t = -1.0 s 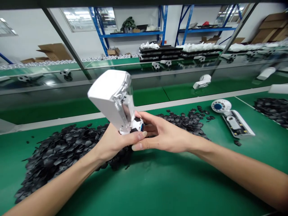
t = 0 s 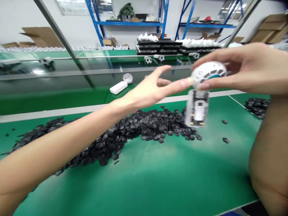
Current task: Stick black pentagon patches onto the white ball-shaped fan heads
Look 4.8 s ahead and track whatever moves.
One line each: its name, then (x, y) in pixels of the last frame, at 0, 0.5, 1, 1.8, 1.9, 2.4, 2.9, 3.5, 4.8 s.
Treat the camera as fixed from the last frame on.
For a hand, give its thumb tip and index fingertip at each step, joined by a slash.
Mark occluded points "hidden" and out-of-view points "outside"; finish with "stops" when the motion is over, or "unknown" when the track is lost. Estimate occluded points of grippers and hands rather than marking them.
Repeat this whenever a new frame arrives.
white handheld fan with ball head: (137, 77) (161, 78) (222, 79) stops
white handheld fan with ball head: (201, 91) (126, 122) (108, 117) (112, 125) (113, 125) (112, 124) (109, 124) (110, 126) (116, 130)
black pentagon patch: hidden hidden hidden (144, 125) (143, 121) (141, 118) (139, 109) (128, 122) hidden
left hand: (182, 86)/(173, 74) (144, 108)/(138, 131) (136, 109)/(124, 108) (124, 109)/(124, 105) (127, 112)/(122, 104) (126, 109)/(120, 102) (130, 111)/(121, 100) (117, 109)/(122, 103) (137, 125)/(127, 115)
right hand: (195, 89)/(194, 75) (140, 97)/(139, 93) (152, 137)/(153, 137) (144, 129)/(145, 129) (142, 126)/(144, 124) (140, 120)/(140, 117) (136, 113)/(138, 111) (120, 126)/(133, 122) (121, 147)/(113, 105)

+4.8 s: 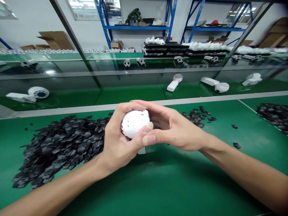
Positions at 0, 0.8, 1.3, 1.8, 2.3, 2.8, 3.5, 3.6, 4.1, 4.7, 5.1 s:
white handheld fan with ball head: (136, 126) (138, 123) (134, 124) (131, 122) (131, 123) (141, 150) (140, 153) (140, 151) (142, 159) (127, 127) (128, 126)
black pentagon patch: hidden (142, 122) (136, 122) (133, 115) (134, 116) (137, 117) (139, 118) (139, 117) (133, 112) (126, 105) (129, 109)
black pentagon patch: hidden hidden hidden (152, 115) (155, 105) (140, 129) (141, 131) (142, 131) (142, 132) hidden hidden
left hand: (153, 123)/(144, 114) (155, 120)/(145, 107) (146, 120)/(139, 106) (129, 107)/(132, 101) (135, 110)/(132, 102) (144, 110)/(141, 114) (147, 118)/(143, 122) (148, 117)/(143, 121) (148, 113)/(144, 123) (140, 104)/(130, 103) (143, 108)/(132, 104)
right hand: (140, 143)/(130, 104) (154, 128)/(154, 130) (153, 131)/(153, 133) (150, 118)/(150, 115) (152, 109)/(153, 106) (138, 129)/(144, 131) (134, 142)/(146, 130) (135, 136)/(144, 127) (134, 136)/(148, 131) (153, 132)/(156, 133) (152, 132)/(156, 135)

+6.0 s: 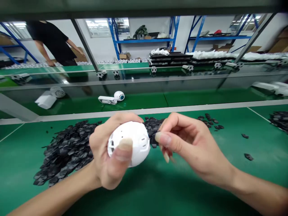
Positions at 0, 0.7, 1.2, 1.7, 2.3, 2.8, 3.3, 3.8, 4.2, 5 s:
white handheld fan with ball head: (130, 144) (132, 155) (134, 162) (138, 147) (147, 147) (129, 96) (139, 107) (139, 101) (139, 103) (139, 105)
black pentagon patch: (154, 139) (151, 156) (152, 164) (145, 139) (156, 138) hidden hidden hidden hidden hidden
black pentagon patch: hidden hidden hidden hidden hidden (173, 102) (157, 119) (149, 128) (151, 127) (146, 126)
right hand: (146, 147)/(164, 142) (148, 191)/(157, 152) (139, 195)/(160, 161) (174, 106)/(173, 108) (174, 115)/(176, 115) (170, 103)/(171, 103) (152, 128)/(155, 120) (145, 136)/(153, 135) (145, 134)/(155, 134) (141, 145)/(139, 109)

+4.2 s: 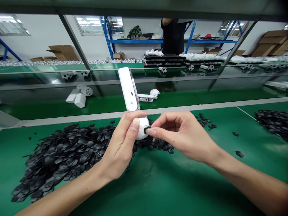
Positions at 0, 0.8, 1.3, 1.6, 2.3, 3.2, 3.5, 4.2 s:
white handheld fan with ball head: (134, 105) (134, 108) (135, 109) (125, 106) (122, 99) (145, 105) (143, 106) (133, 110)
black pentagon patch: (147, 130) (141, 130) (138, 129) (118, 109) hidden hidden hidden hidden
left hand: (138, 121)/(149, 117) (147, 128)/(146, 124) (145, 126)/(145, 120) (116, 98)/(122, 89) (131, 104)/(117, 86) (154, 133)/(145, 117) (153, 130)/(144, 117) (152, 133)/(143, 133)
right hand: (141, 138)/(151, 138) (137, 150)/(134, 111) (137, 137)/(133, 113) (161, 143)/(160, 145) (160, 140)/(160, 146) (140, 127)/(153, 129) (140, 130)/(149, 131) (134, 144)/(128, 119)

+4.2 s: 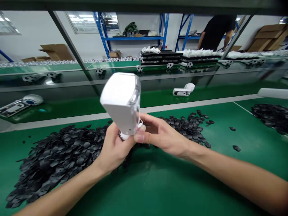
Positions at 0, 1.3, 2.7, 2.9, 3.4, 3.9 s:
white handheld fan with ball head: (125, 109) (178, 88) stops
white handheld fan with ball head: hidden (140, 93) (128, 112) (131, 116) (143, 132) (147, 135)
black pentagon patch: hidden hidden (154, 108) (157, 113) (159, 109) (157, 124)
left hand: (148, 132)/(139, 133) (143, 85)/(142, 87) (150, 108)/(144, 107) (138, 101)/(145, 118) (158, 123)/(143, 106) (166, 133)/(150, 113)
right hand: (128, 145)/(123, 119) (156, 129)/(156, 129) (154, 110)/(151, 113) (157, 114)/(153, 117) (160, 108)/(159, 114) (156, 124)/(161, 128)

